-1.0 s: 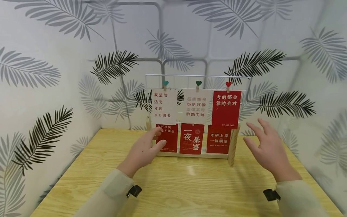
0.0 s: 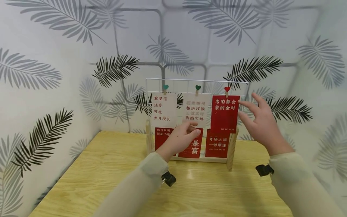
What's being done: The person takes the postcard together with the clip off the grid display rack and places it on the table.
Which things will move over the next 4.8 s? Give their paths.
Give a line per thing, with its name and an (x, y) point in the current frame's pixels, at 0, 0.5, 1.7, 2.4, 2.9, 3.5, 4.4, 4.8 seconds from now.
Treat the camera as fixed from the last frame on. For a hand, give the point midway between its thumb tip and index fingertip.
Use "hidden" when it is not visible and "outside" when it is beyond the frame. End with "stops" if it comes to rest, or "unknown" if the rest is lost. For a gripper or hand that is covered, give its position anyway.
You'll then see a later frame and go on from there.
left hand: (199, 126) (208, 124) (212, 118) stops
right hand: (235, 107) (231, 96) (224, 89) (224, 89) (224, 89) (224, 89) (227, 88) (231, 89)

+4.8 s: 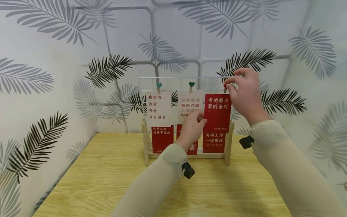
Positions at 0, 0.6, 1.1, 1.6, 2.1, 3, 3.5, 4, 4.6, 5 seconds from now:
red postcard with white lettering: (217, 113) (216, 119) (217, 125) (217, 134) (218, 145) (216, 162) (215, 170) (216, 173) (218, 175) (218, 175)
red heart wooden clip: (226, 89) (233, 95) (235, 104) (237, 116) (240, 129) (239, 144) (237, 155) (237, 161) (236, 163) (236, 164)
left hand: (205, 117) (204, 121) (204, 127) (204, 135) (205, 145) (204, 160) (204, 167) (205, 169) stops
right hand: (224, 85) (232, 90) (234, 100) (236, 111) (238, 123) (238, 139) (234, 148) (234, 154) (233, 156) (233, 157)

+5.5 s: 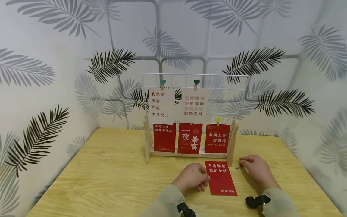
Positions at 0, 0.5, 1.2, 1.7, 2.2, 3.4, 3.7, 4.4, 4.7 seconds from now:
left hand: (208, 172) (208, 169) (205, 160) (204, 156) (199, 149) (185, 122) (184, 117) (182, 109) (183, 108)
right hand: (236, 156) (237, 150) (238, 144) (234, 140) (228, 135) (216, 113) (213, 104) (203, 85) (197, 83)

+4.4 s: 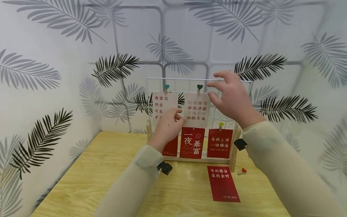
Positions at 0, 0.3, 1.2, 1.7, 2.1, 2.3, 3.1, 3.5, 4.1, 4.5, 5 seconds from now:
white postcard with red and grey lettering: (197, 110) (197, 110) (197, 111) (197, 111) (196, 112) (196, 112) (196, 112) (196, 113) (197, 122) (196, 130) (195, 145)
dark green heart wooden clip: (200, 89) (200, 89) (199, 89) (199, 90) (198, 91) (198, 91) (199, 92) (200, 91) (206, 104) (213, 114) (220, 128)
left hand: (184, 113) (185, 112) (188, 115) (187, 115) (185, 114) (186, 115) (185, 114) (184, 115) (185, 124) (184, 131) (184, 144)
right hand: (206, 90) (200, 88) (198, 89) (197, 88) (197, 87) (198, 88) (198, 89) (200, 88) (207, 100) (214, 109) (221, 123)

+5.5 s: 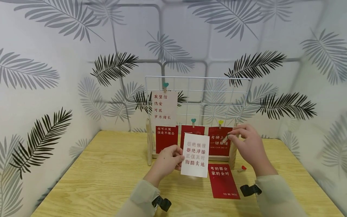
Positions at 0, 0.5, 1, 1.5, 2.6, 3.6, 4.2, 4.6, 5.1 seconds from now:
white postcard with red and grey lettering: (195, 155) (194, 162) (194, 169) (192, 170) (194, 176) (196, 178) (197, 178) stops
dark green heart wooden clip: (226, 138) (231, 146) (237, 154) (241, 158) (248, 169) stops
left hand: (184, 152) (183, 159) (183, 164) (183, 164) (184, 170) (185, 173) stops
right hand: (225, 133) (230, 139) (235, 147) (237, 150) (244, 161) stops

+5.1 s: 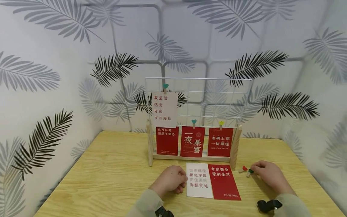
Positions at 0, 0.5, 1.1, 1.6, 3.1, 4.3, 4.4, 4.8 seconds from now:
left hand: (187, 173) (187, 171) (187, 166) (184, 160) (166, 140) (154, 117) (154, 116) (156, 113)
right hand: (246, 162) (248, 156) (242, 151) (234, 148) (201, 124) (182, 95) (179, 94) (172, 92)

